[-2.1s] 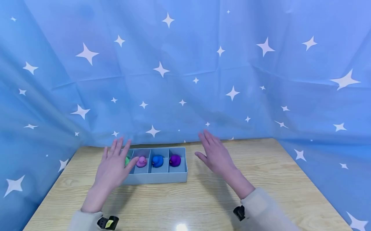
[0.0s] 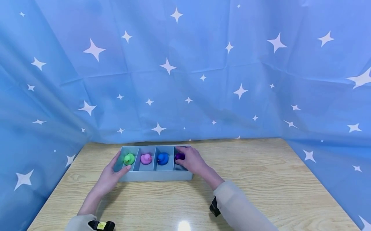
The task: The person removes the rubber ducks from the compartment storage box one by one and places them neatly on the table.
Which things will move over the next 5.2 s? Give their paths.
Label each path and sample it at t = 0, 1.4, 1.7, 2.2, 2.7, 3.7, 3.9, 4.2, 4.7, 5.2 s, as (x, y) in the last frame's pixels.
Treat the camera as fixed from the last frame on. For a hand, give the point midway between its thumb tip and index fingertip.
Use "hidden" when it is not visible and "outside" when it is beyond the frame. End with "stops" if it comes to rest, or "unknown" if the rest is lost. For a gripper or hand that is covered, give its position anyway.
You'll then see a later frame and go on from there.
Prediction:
purple rubber duck: (180, 157) (180, 158) (181, 158) (183, 154) (195, 150) (206, 155) (205, 158) stops
right hand: (179, 155) (180, 158) (180, 158) (183, 153) (195, 148) (208, 155) (208, 158) stops

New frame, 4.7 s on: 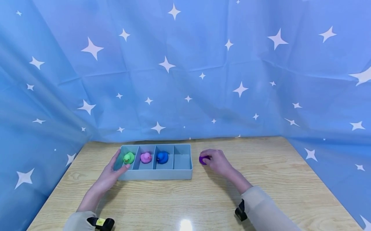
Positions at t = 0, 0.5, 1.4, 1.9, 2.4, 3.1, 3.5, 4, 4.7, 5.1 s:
right hand: (207, 158) (207, 158) (203, 154) (193, 156) (186, 158) (178, 161) (176, 162) (171, 160) (163, 156) (162, 156)

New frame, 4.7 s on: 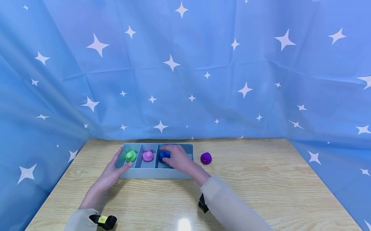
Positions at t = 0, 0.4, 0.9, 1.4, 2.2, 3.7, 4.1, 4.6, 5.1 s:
blue rubber duck: (164, 156) (163, 156) (163, 157) (163, 159) (185, 147) (221, 161) stops
right hand: (165, 155) (164, 155) (163, 158) (163, 158) (189, 146) (227, 161) (228, 161) (221, 156) (208, 158)

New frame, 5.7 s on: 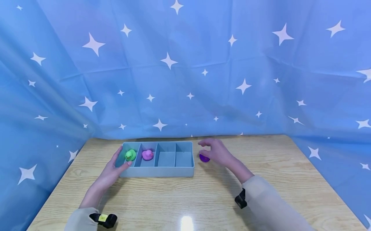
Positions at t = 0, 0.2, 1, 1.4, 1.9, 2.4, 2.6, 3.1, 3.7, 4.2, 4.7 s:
pink rubber duck: (147, 155) (147, 155) (147, 155) (147, 155) (146, 155) (146, 157) (146, 158) (146, 159) (144, 154) (147, 149) (160, 148)
right hand: (203, 148) (188, 146) (147, 150) (148, 151) (149, 152) (151, 153) (150, 155) (147, 158) (144, 155) (147, 151) (161, 149)

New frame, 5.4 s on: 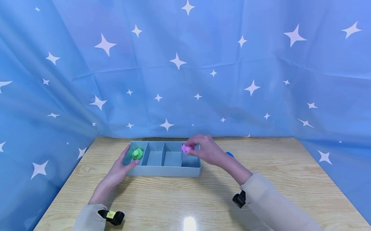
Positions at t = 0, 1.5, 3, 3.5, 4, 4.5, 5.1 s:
pink rubber duck: (188, 148) (204, 143) (217, 143) (233, 150) (244, 155) (243, 159) (244, 159)
right hand: (190, 150) (207, 145) (220, 143) (236, 149) (248, 154) (247, 158) (248, 158)

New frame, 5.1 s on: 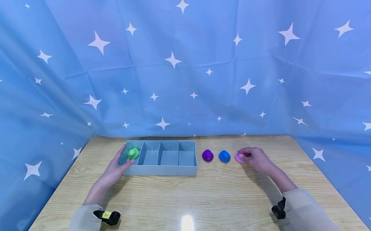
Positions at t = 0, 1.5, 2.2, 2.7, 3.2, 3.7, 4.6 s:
right hand: (244, 156) (217, 146) (176, 153) (168, 152) (150, 153) (141, 150) (131, 152)

